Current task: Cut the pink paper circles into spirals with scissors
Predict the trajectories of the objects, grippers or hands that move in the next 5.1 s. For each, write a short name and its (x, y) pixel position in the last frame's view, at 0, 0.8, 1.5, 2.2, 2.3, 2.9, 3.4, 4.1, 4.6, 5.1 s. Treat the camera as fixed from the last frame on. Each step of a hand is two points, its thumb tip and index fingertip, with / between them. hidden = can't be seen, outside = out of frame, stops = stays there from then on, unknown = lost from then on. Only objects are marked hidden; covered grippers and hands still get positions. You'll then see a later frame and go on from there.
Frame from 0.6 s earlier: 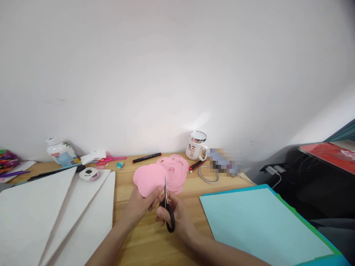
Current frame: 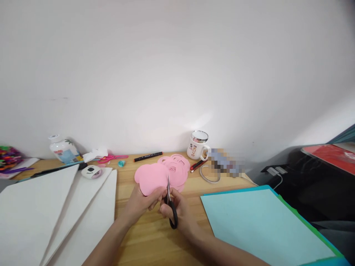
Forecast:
left hand: (163, 188)/(158, 199) (164, 189)/(159, 196) (161, 189)/(156, 196) (164, 188)/(158, 197) (165, 189)/(159, 197) (163, 190)/(159, 199) (161, 189)/(154, 200) (164, 190)/(152, 203) (161, 189)/(149, 204) (159, 182)/(149, 201)

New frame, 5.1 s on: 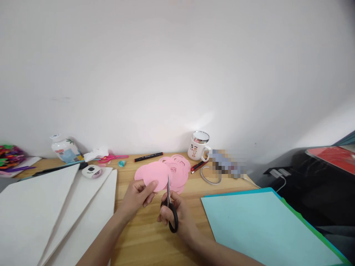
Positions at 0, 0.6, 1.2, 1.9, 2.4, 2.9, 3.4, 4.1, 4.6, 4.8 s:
left hand: (158, 183)/(148, 202) (161, 191)/(155, 203) (160, 189)/(149, 204) (160, 183)/(151, 205) (163, 187)/(151, 207) stops
right hand: (159, 209)/(164, 204) (159, 211)/(162, 201) (161, 208)/(163, 201) (155, 212)/(160, 205) (158, 210)/(164, 198) (159, 208)/(165, 198) (157, 207)/(164, 198) stops

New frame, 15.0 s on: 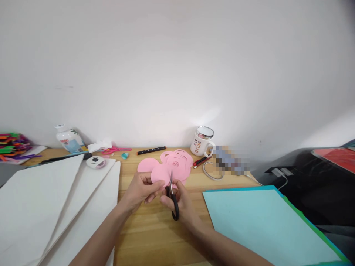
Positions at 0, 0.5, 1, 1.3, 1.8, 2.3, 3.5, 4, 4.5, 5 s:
left hand: (165, 181)/(158, 189) (165, 179)/(156, 187) (163, 177)/(153, 186) (161, 173)/(155, 182) (167, 182)/(162, 192) (166, 180)/(159, 189) (167, 181)/(159, 189) (166, 180)/(160, 188) (165, 179)/(157, 188) (162, 176)/(155, 186)

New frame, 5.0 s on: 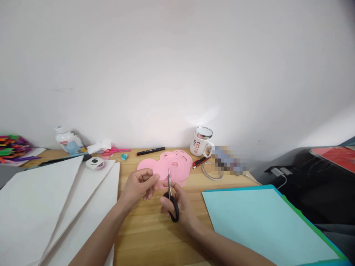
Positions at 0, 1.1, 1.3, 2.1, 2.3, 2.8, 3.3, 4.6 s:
left hand: (161, 177)/(154, 187) (162, 179)/(153, 189) (161, 179)/(153, 187) (165, 181)/(159, 194) (165, 181)/(161, 190) (162, 179)/(154, 189) (164, 179)/(159, 192) (165, 179)/(158, 196)
right hand: (161, 198)/(164, 188) (161, 196)/(168, 188) (162, 196)/(167, 187) (158, 204)/(163, 193) (158, 202)/(164, 194) (160, 199)/(163, 191) (157, 203)/(162, 195) (159, 203)/(162, 198)

